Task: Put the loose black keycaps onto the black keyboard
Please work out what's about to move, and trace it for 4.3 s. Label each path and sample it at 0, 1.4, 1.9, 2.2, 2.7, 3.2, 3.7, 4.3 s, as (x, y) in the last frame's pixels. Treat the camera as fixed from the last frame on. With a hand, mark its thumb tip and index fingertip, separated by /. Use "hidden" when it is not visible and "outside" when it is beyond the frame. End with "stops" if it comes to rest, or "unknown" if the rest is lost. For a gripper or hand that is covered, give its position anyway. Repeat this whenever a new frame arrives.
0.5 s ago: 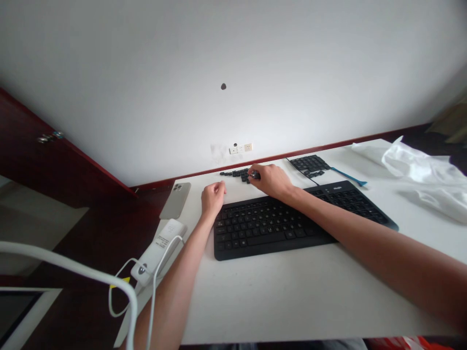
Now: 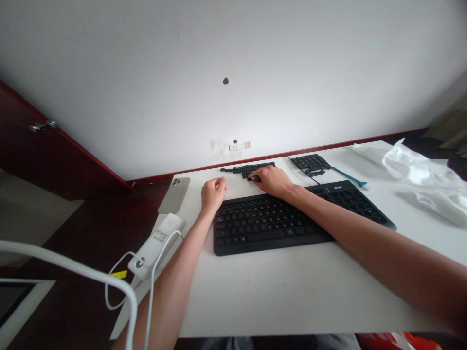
black keycap: (249, 179) (246, 189) (244, 189) (242, 188) (243, 188) (245, 190) stops
right hand: (255, 181)/(249, 178) (252, 190)/(249, 183) (248, 190)/(242, 188) (248, 191)/(238, 185) (247, 189)/(239, 187) (246, 192)/(246, 189) stops

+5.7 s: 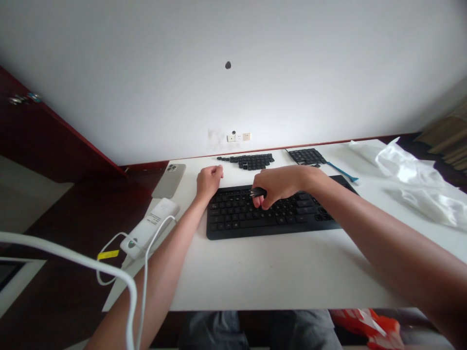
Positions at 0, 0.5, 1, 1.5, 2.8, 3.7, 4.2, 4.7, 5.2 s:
small black tool with metal tip: (258, 193) (254, 198) (250, 204) (253, 201) (253, 202) (254, 203) (253, 202) (265, 198) (275, 208)
black keycap: (260, 207) (259, 211) (258, 212) (256, 213) (259, 214) (260, 215) (259, 213) (260, 213) (261, 217)

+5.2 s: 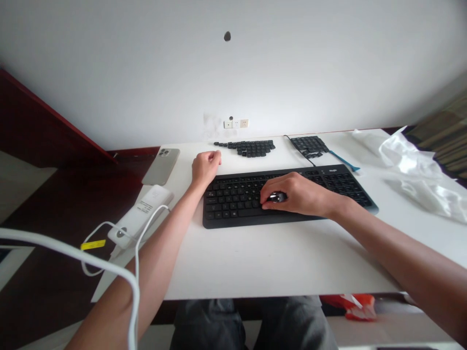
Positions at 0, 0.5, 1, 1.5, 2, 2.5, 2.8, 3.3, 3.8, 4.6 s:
small black tool with metal tip: (277, 196) (280, 195) (276, 207) (273, 218) (274, 193) (281, 144) (255, 126) (250, 137) (246, 142) (241, 144)
right hand: (267, 205)/(263, 205) (270, 202)/(264, 203) (280, 205)/(264, 209) (286, 210)/(266, 211) (278, 194)/(264, 195) (269, 144)/(265, 145) (247, 139)/(248, 138) (247, 147)/(246, 146) (245, 149)/(246, 149) (239, 149)/(241, 149)

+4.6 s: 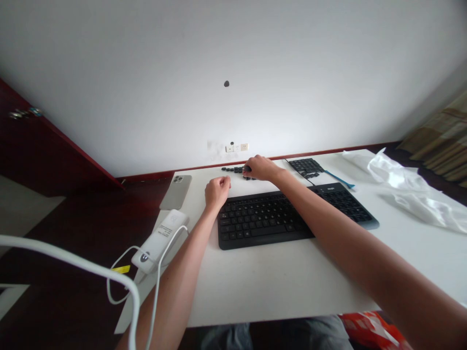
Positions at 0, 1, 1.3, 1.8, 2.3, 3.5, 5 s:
small black tool with metal tip: (247, 169) (242, 173) (248, 164) (261, 194) (261, 193) (262, 202) (256, 207)
black keycap: hidden (241, 178) (240, 175) (257, 206) (260, 209) (261, 215) (259, 217)
right hand: (245, 174)/(247, 173) (244, 178)/(241, 176) (241, 175)/(241, 175) (262, 208)/(256, 206) (262, 211)/(261, 206) (264, 216)/(260, 215) (261, 212)/(262, 216)

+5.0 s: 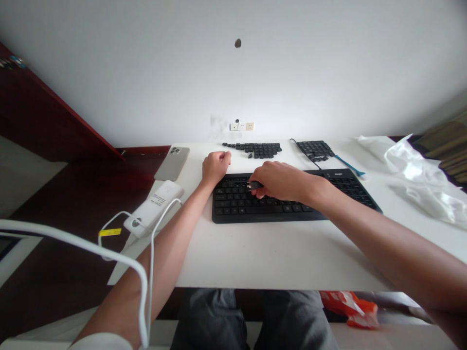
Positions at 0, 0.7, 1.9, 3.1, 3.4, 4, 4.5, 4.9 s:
small black tool with metal tip: (255, 185) (256, 180) (252, 182) (256, 162) (262, 157) (265, 156) (273, 154) (269, 171)
black keycap: (256, 195) (256, 198) hidden (250, 165) (254, 166) (253, 167) (263, 174) (265, 189)
right hand: (259, 191)/(260, 194) (258, 193)/(256, 196) (259, 192)/(259, 190) (252, 164)/(252, 166) (258, 168)/(252, 161) (252, 169)/(253, 167) (266, 176)/(259, 172) (268, 194)/(268, 190)

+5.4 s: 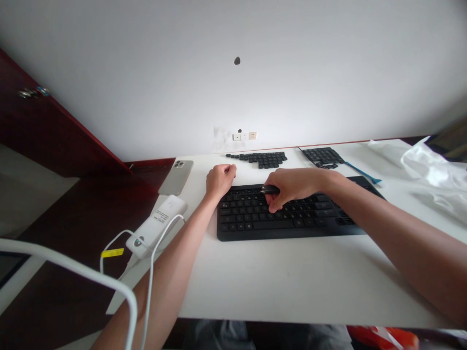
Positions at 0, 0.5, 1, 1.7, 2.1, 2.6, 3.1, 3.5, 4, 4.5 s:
small black tool with metal tip: (270, 190) (271, 187) (267, 191) (267, 188) (269, 187) (271, 186) (275, 156) (269, 165) (268, 170) (279, 186)
black keycap: hidden hidden hidden hidden hidden (263, 167) (263, 167) (262, 167) (266, 179) (283, 203)
right hand: (271, 214)/(277, 209) (271, 213)/(277, 210) (270, 215)/(277, 212) (270, 212)/(275, 200) (269, 214)/(275, 201) (271, 208)/(276, 197) (273, 159)/(268, 158) (267, 167)/(262, 167) (269, 177)/(268, 175) (289, 205)/(283, 203)

